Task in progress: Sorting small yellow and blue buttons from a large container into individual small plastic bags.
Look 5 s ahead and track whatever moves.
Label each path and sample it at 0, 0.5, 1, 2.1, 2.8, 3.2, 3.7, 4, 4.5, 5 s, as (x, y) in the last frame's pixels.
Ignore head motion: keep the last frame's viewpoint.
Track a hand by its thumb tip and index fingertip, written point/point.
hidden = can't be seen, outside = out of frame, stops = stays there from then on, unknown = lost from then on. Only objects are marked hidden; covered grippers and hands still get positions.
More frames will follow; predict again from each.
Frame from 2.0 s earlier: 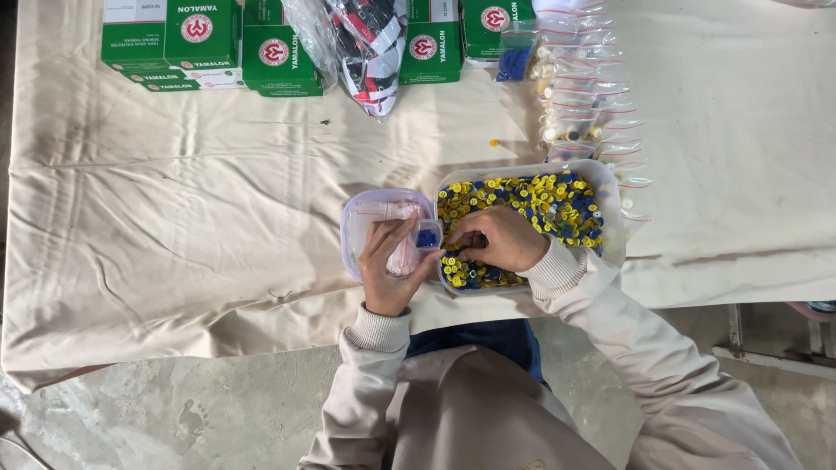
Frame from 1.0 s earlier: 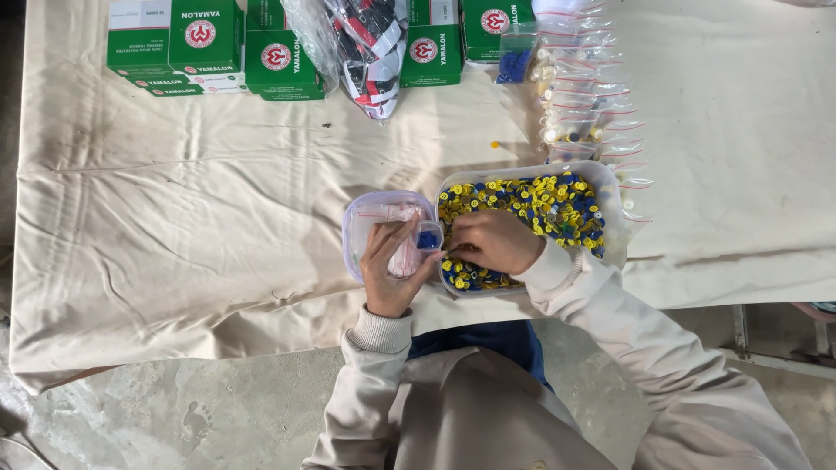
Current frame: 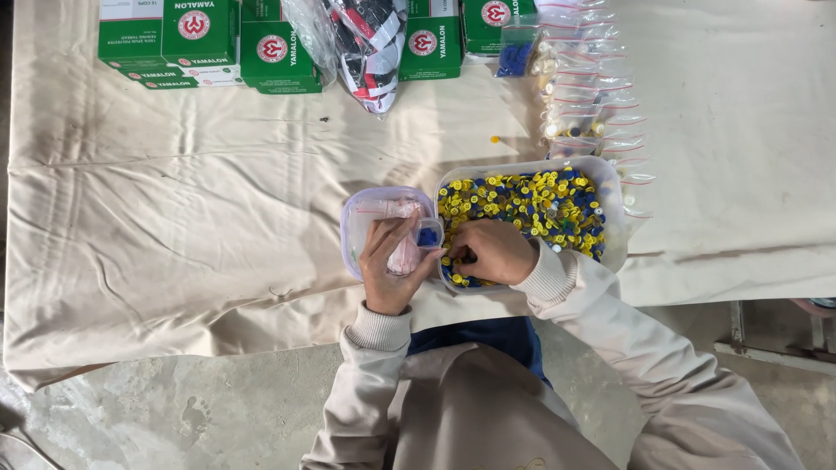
small zip bag of blue buttons: (427, 235) (428, 235) (428, 236) (427, 235) (430, 236) (429, 236) (430, 235) (431, 236) (413, 214) (452, 211)
small blue button: hidden (460, 247) (471, 222) hidden hidden hidden hidden hidden hidden hidden
small blue button: hidden hidden hidden hidden hidden (458, 247) (481, 228) (475, 221) hidden hidden
left hand: (444, 249)/(417, 212) (443, 248)/(418, 213) (443, 249)/(418, 215) (442, 248)/(416, 212) (443, 248)/(418, 212) (443, 249)/(418, 213) (443, 248)/(419, 213) (445, 249)/(420, 213) (384, 198)/(393, 169) (430, 180)/(463, 162)
right hand: (453, 265)/(459, 260) (464, 249)/(463, 245) (479, 228)/(472, 223) (452, 265)/(452, 261) (451, 264)/(452, 255) (455, 255)/(456, 248) (474, 234)/(469, 232) (472, 227)/(474, 220) (491, 231)/(499, 230) (506, 206)/(504, 168)

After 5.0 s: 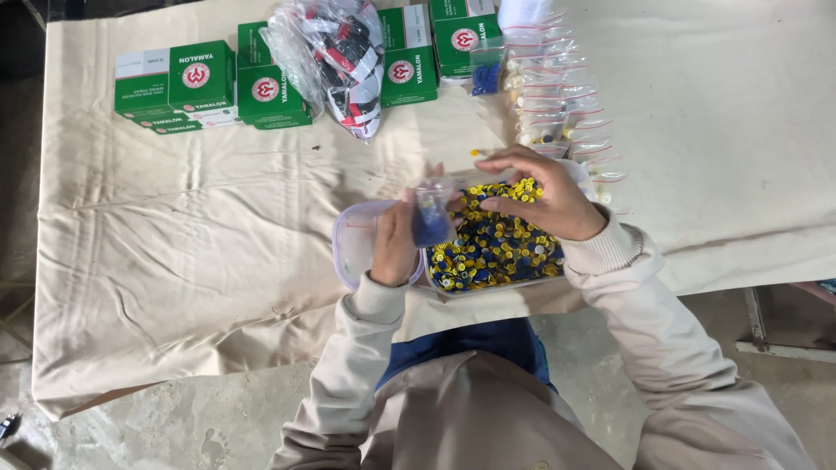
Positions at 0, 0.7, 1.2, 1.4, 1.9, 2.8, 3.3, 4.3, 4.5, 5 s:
small zip bag of blue buttons: (431, 215) (499, 145) (492, 87) (491, 63) (491, 81) stops
small clear zip bag: hidden hidden hidden hidden hidden (377, 241) (416, 287) (440, 302) (442, 295) (447, 257)
left hand: (409, 189)/(440, 171) (510, 162)/(496, 102) (495, 137)/(443, 72) (452, 139)/(416, 85) (363, 159)/(347, 129) (383, 258)/(382, 260) (448, 308)/(441, 308) (411, 304)/(419, 298) (406, 304)/(412, 295) (461, 269)/(447, 239)
right hand: (480, 207)/(476, 173) (511, 129)/(514, 122) (501, 69)/(503, 66) (501, 54)/(501, 52) (502, 58)/(501, 58) (497, 259)/(491, 249) (446, 303)/(440, 293) (455, 305)/(455, 299) (458, 299)/(462, 287) (449, 257)/(459, 246)

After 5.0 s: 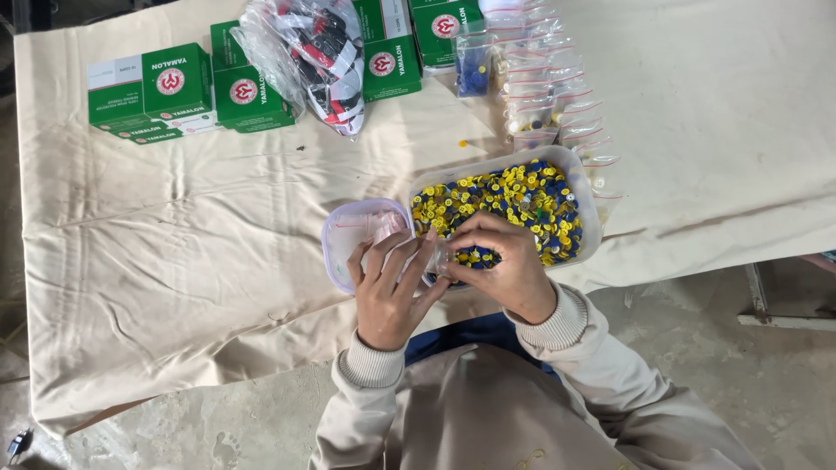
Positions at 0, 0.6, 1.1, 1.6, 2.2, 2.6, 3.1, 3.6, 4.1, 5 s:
small clear zip bag: (435, 258) (408, 244) (409, 250) (415, 247) (420, 249) (420, 249) (418, 247) (418, 248) (405, 247) (408, 247)
left hand: (451, 269)/(433, 240) (429, 247)/(395, 221) (439, 254)/(398, 227) (443, 254)/(404, 216) (449, 259)/(411, 221) (448, 258)/(409, 216) (447, 258)/(408, 214) (445, 255)/(411, 216) (436, 253)/(392, 215) (443, 254)/(392, 213)
right hand: (437, 259)/(446, 247) (473, 243)/(472, 236) (468, 229)/(468, 229) (467, 244)/(468, 236) (465, 247)/(465, 239) (466, 242)/(465, 233) (462, 247)/(459, 234) (423, 250)/(415, 238) (468, 248)/(466, 245) (473, 232)/(473, 234)

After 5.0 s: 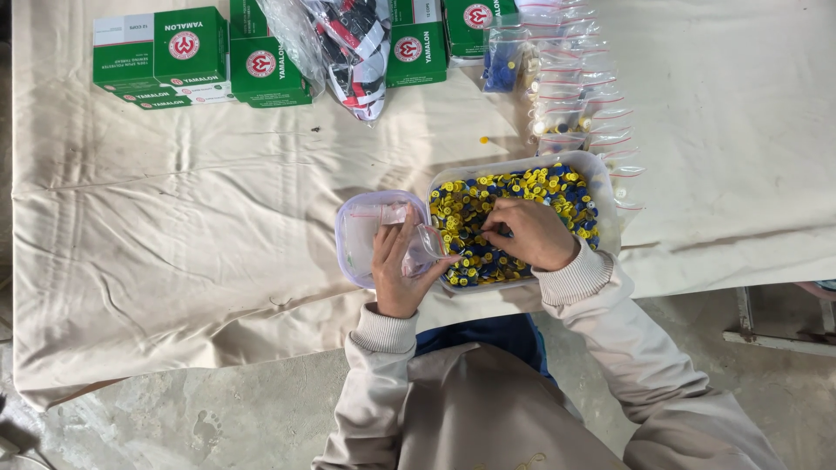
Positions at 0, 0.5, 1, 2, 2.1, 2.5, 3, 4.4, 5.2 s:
right hand: (488, 232)/(489, 233) (477, 255)/(474, 250) (471, 234)/(465, 228) (479, 251)/(486, 244) (478, 251)/(484, 246) (485, 253)/(488, 249) (480, 261)/(482, 255) (460, 240)/(455, 235) (467, 244)/(473, 242)

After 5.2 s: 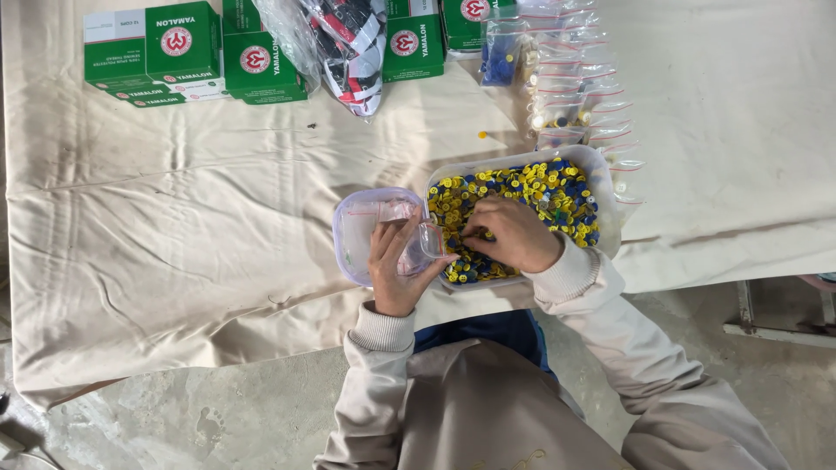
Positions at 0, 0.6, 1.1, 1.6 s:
right hand: (466, 240)/(472, 239) (459, 242)/(462, 243) (454, 246)/(461, 243) (449, 254)/(454, 252)

